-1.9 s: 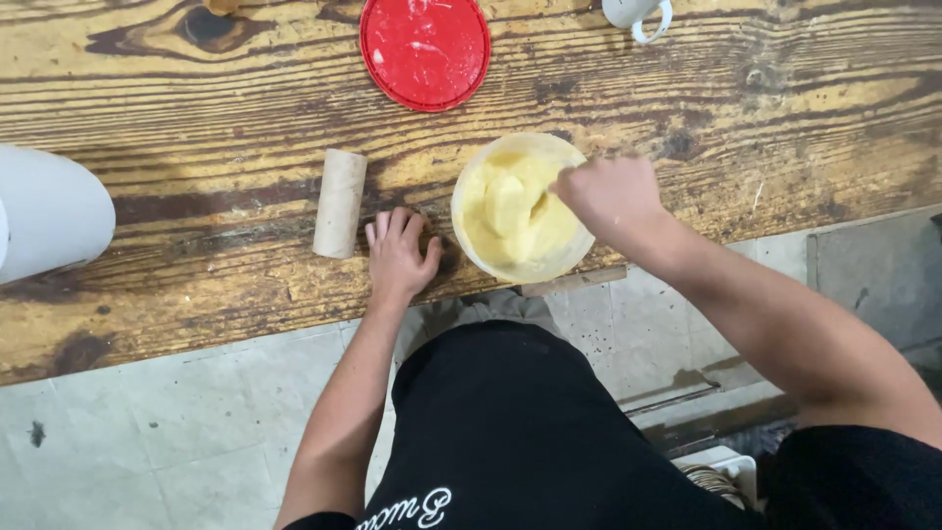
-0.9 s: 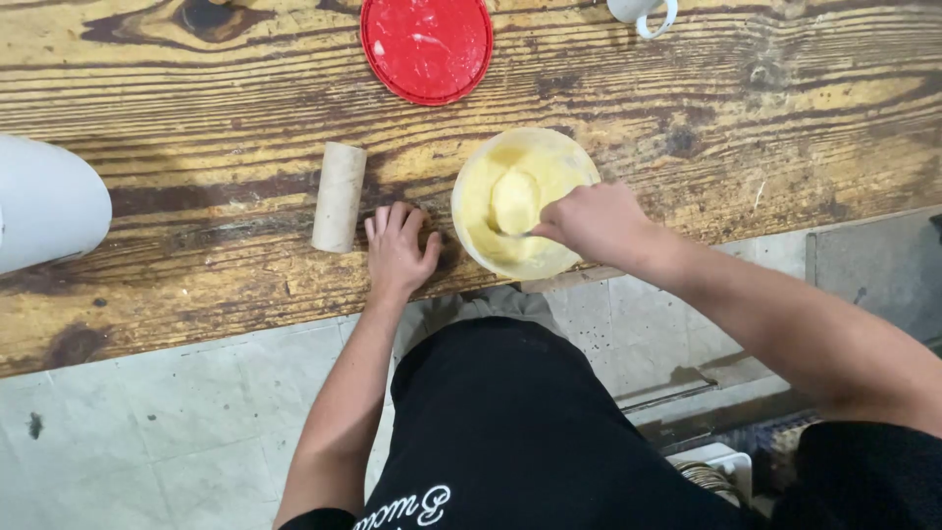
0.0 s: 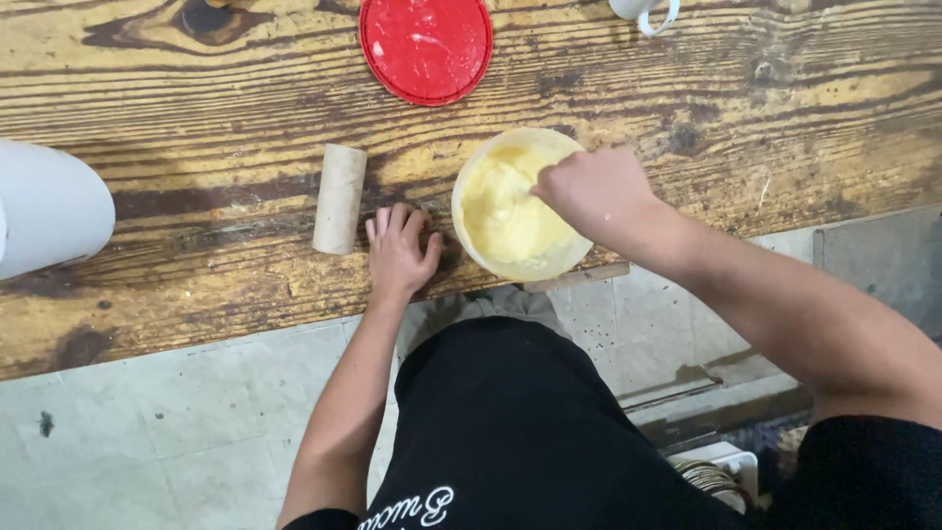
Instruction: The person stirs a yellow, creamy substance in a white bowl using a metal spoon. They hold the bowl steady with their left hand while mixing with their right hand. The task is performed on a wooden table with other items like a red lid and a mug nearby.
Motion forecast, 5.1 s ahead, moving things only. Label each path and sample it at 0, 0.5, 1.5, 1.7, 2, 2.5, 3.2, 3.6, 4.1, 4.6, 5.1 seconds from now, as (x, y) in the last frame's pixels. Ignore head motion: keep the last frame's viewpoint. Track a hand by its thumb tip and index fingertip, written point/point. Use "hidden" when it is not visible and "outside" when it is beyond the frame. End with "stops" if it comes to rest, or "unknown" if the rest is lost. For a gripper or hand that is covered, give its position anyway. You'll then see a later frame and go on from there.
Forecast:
metal spoon: (530, 193) (507, 217) (525, 229) hidden hidden hidden hidden hidden (500, 189) (500, 202) (500, 215)
right hand: (539, 197)/(568, 211) (523, 200)/(556, 207) (550, 223)/(561, 235) (541, 218)/(546, 230) (564, 202)/(575, 213) (529, 228)/(546, 232) (547, 220)/(561, 230) (533, 223)/(547, 224) (519, 193)/(533, 207) (556, 201)/(570, 209) (516, 221)/(528, 236)

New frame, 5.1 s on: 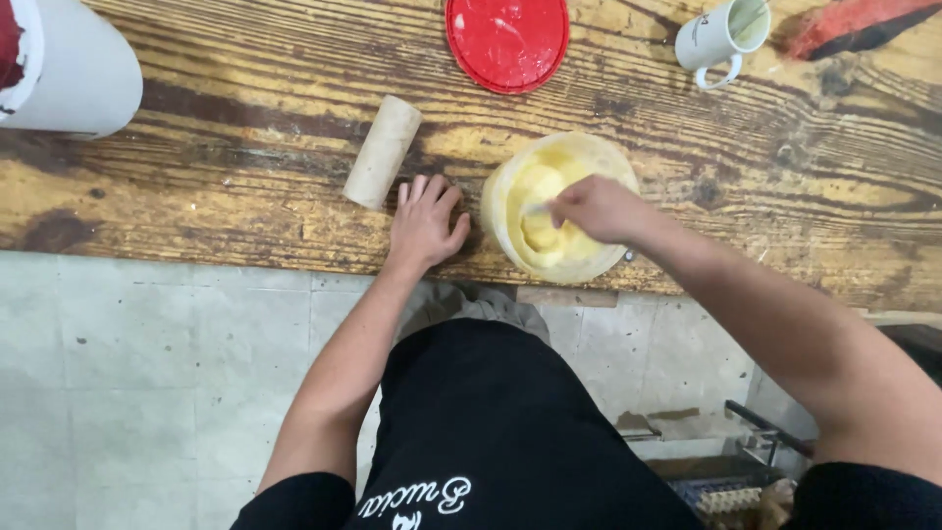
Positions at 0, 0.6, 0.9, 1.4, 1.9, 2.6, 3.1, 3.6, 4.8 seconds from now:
metal spoon: (539, 211) (560, 247) (544, 231) (549, 192) (576, 188) (539, 215) (560, 174) hidden (539, 182)
right hand: (554, 220)/(558, 238) (577, 239)/(588, 257) (563, 223)/(570, 242) (568, 206)/(576, 222) (581, 197)/(590, 212) (563, 208)/(576, 221) (566, 191)/(583, 206) (595, 185)/(596, 201) (562, 197)/(573, 211)

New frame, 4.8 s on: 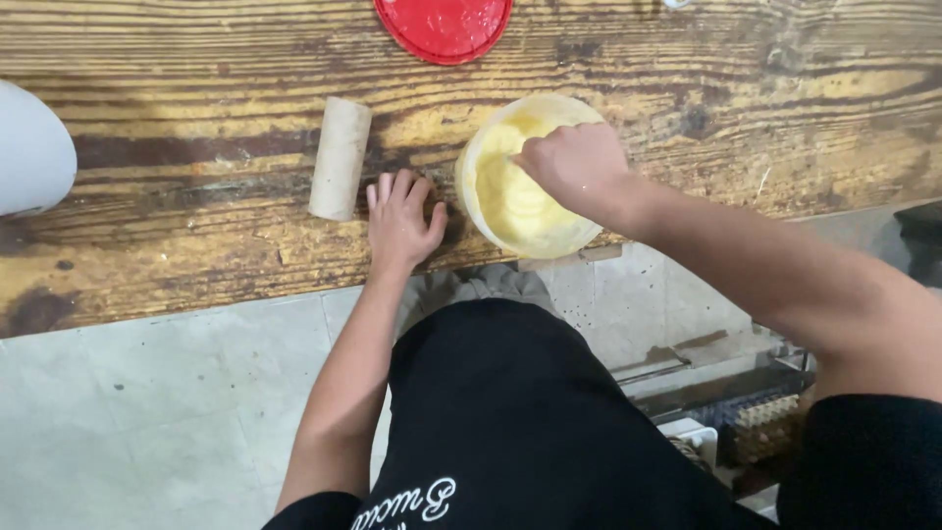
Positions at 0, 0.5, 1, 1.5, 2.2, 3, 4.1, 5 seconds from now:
metal spoon: (512, 159) (539, 197) (511, 188) (555, 170) (503, 176) (530, 145) (566, 162) (556, 150)
right hand: (538, 170)/(554, 182) (548, 190)/(569, 200) (544, 185)/(564, 196) (569, 169)/(581, 186) (549, 174)/(554, 186) (556, 161)/(569, 176) (585, 180)/(596, 197) (578, 174)/(591, 191)

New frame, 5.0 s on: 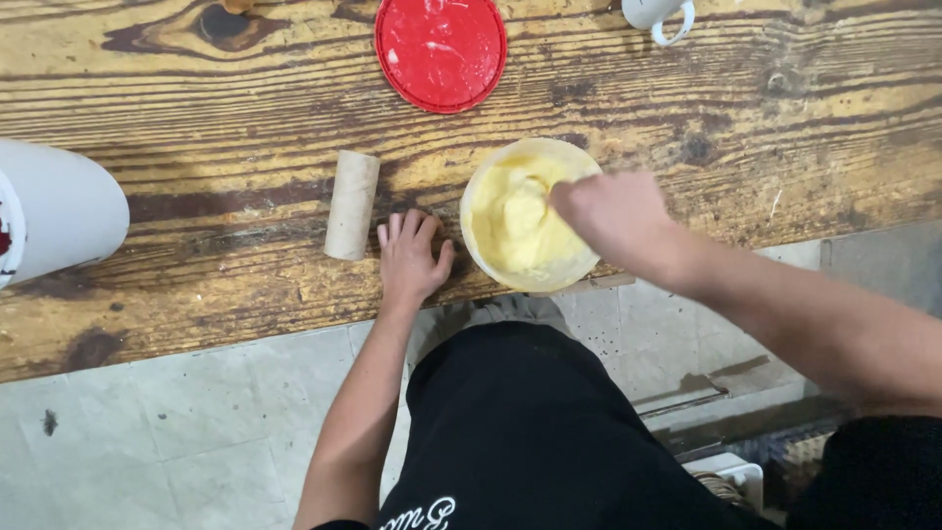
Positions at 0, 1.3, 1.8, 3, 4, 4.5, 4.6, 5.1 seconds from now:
metal spoon: (546, 188) (542, 187) (544, 181) (512, 240) (517, 203) (519, 186) (519, 197) (518, 248)
right hand: (567, 211)/(582, 226) (565, 212)/(584, 227) (564, 206)/(582, 223) (549, 228)/(556, 238) (566, 192)/(573, 205) (538, 195)/(549, 198) (564, 188)/(558, 192) (521, 241)/(546, 257)

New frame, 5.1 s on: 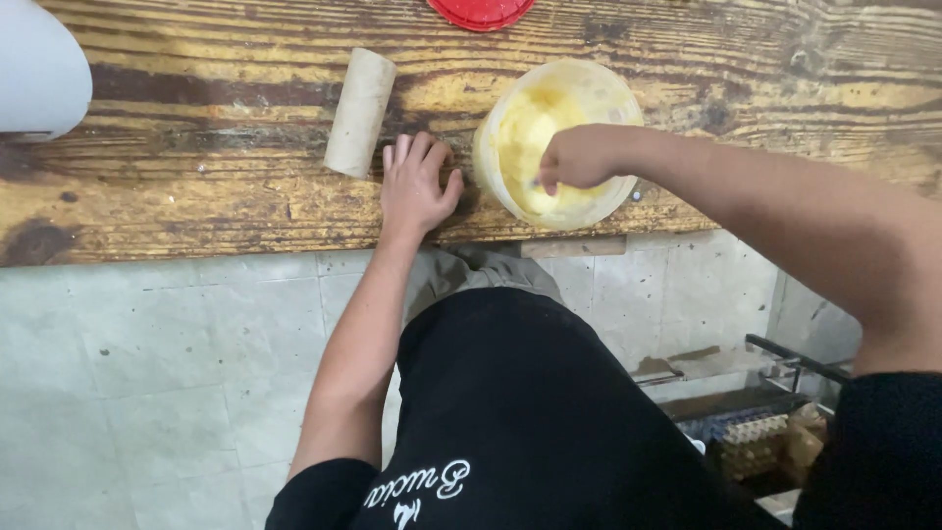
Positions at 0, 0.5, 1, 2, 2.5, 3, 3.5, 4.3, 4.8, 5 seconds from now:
metal spoon: (536, 181) (517, 146) (533, 164) (566, 199) (558, 164) (550, 127) (553, 127) (564, 151) (572, 168) (566, 121)
right hand: (541, 173)/(564, 194) (537, 147)/(551, 167) (599, 161)/(614, 174) (592, 188)/(601, 201) (582, 164)/(597, 177) (561, 153)/(575, 167) (559, 155)/(577, 166) (585, 166)/(597, 184) (581, 162)/(599, 182) (578, 154)/(588, 176)

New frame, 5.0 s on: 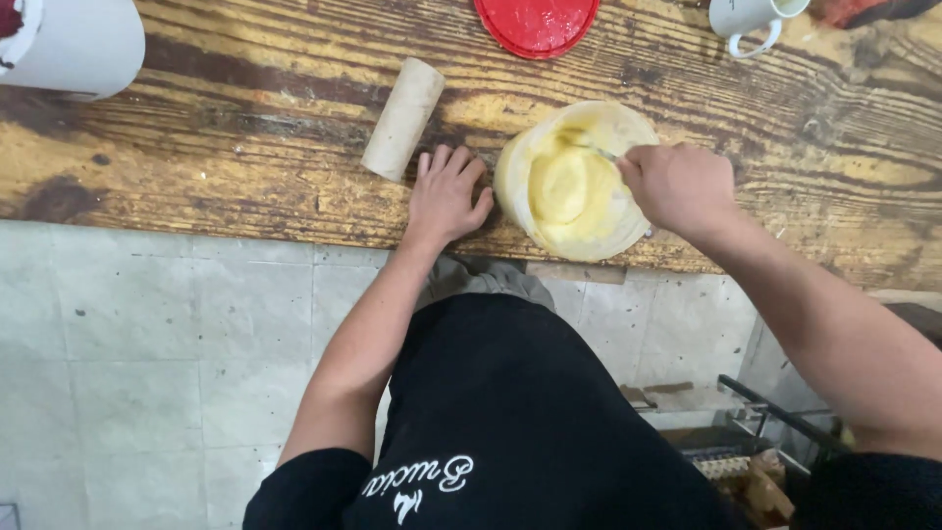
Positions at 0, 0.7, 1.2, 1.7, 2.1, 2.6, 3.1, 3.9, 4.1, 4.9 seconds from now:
metal spoon: (603, 153) (572, 187) (578, 190) (566, 172) (581, 206) hidden hidden (578, 202) (587, 201) (646, 221)
left hand: (488, 197)/(476, 183) (488, 196)/(476, 184) (488, 196)/(476, 181) (487, 196)/(476, 182) (487, 195)/(476, 183) (487, 195)/(474, 184) (487, 192)/(475, 176) (486, 193)/(475, 180) (487, 195)/(475, 180) (373, 399)/(377, 401)
right hand: (612, 186)/(616, 208) (595, 192)/(601, 211) (600, 201)/(605, 219) (591, 197)/(597, 213) (602, 206)/(612, 223) (609, 194)/(616, 210) (600, 178)/(611, 190) (593, 214)/(604, 226) (608, 204)/(610, 202) outside

